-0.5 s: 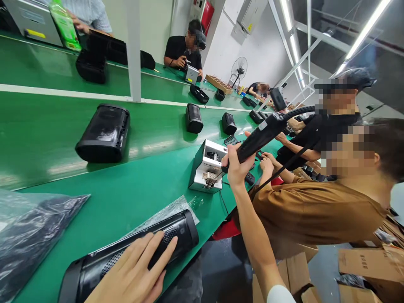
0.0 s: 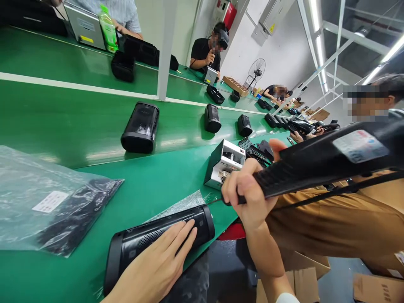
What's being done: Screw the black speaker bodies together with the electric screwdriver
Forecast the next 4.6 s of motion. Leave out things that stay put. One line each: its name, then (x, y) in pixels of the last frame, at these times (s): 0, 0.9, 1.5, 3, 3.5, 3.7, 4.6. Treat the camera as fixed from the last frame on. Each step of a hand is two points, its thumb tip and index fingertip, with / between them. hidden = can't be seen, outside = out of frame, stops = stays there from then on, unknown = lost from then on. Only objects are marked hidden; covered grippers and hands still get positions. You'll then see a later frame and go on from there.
black electric screwdriver: (328, 160) (256, 183) (234, 178) hidden hidden hidden (278, 141)
left hand: (186, 255)/(195, 234) (187, 264)/(198, 237) (181, 264)/(189, 247) (190, 260)/(201, 232) (188, 258)/(199, 239) (190, 258)/(203, 239) (184, 258)/(195, 239)
right hand: (243, 172)/(252, 177) (195, 193)/(205, 191) (185, 193)/(195, 184) unknown

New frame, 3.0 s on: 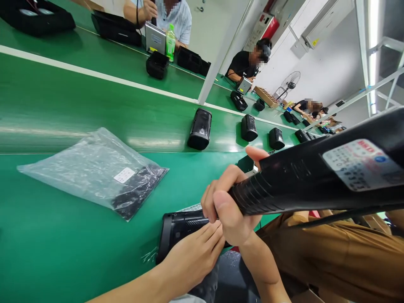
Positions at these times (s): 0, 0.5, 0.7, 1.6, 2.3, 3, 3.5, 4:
black electric screwdriver: hidden hidden hidden (326, 163) (308, 158) hidden hidden hidden
black speaker body: (196, 236) (193, 238) (192, 238) (188, 230) (196, 232) (200, 231) (194, 223) (187, 215)
left hand: (216, 255)/(227, 232) (212, 253)/(223, 238) (213, 253)/(226, 239) (207, 252)/(219, 237) (218, 254)/(226, 235) (213, 253)/(222, 238) unknown

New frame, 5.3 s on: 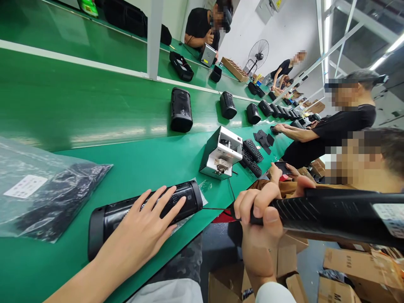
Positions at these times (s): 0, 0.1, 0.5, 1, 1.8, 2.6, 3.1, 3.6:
black electric screwdriver: (335, 215) (320, 212) (332, 203) (346, 192) hidden (244, 237) (286, 181) (314, 145)
black speaker body: (146, 217) (146, 217) (144, 222) (143, 214) (151, 213) (153, 213) (164, 210) (148, 210)
left hand: (173, 219)/(184, 199) (173, 220)/(184, 199) (177, 226)/(185, 202) (165, 216)/(180, 200) (165, 215)/(181, 201) (172, 218)/(181, 203) (174, 222)/(180, 204) (166, 215)/(177, 196)
right hand: (264, 206)/(254, 218) (252, 204)/(246, 215) unknown

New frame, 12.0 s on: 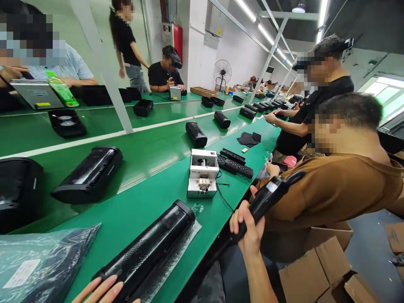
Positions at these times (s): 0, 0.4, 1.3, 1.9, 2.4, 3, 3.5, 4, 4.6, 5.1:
black electric screwdriver: (260, 205) (234, 144) (219, 144) (203, 144) (192, 170) (203, 175) (219, 145) (204, 145) (176, 160) (185, 193)
black speaker body: hidden (151, 253) (141, 263) (143, 263) (144, 264) (148, 263) (138, 265) (144, 263) (151, 262) (145, 261)
right hand: (242, 205)/(251, 188) (210, 147)/(220, 146) unknown

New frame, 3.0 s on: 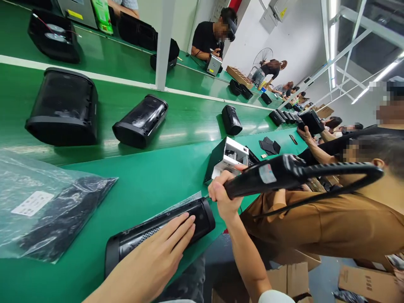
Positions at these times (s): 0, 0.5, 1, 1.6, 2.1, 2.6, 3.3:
black electric screwdriver: (260, 178) (290, 152) (357, 165) (272, 159) (230, 188) (344, 176) (359, 170)
left hand: (186, 254)/(196, 231) (177, 249)/(200, 227) (188, 251)/(197, 229) (188, 254)/(196, 232) unknown
right hand: (212, 182)/(219, 175) (267, 151)/(272, 153) (263, 168)/(260, 185) (210, 175)/(224, 158) (186, 194)/(200, 189) (276, 165)/(288, 160) (268, 167)/(271, 178)

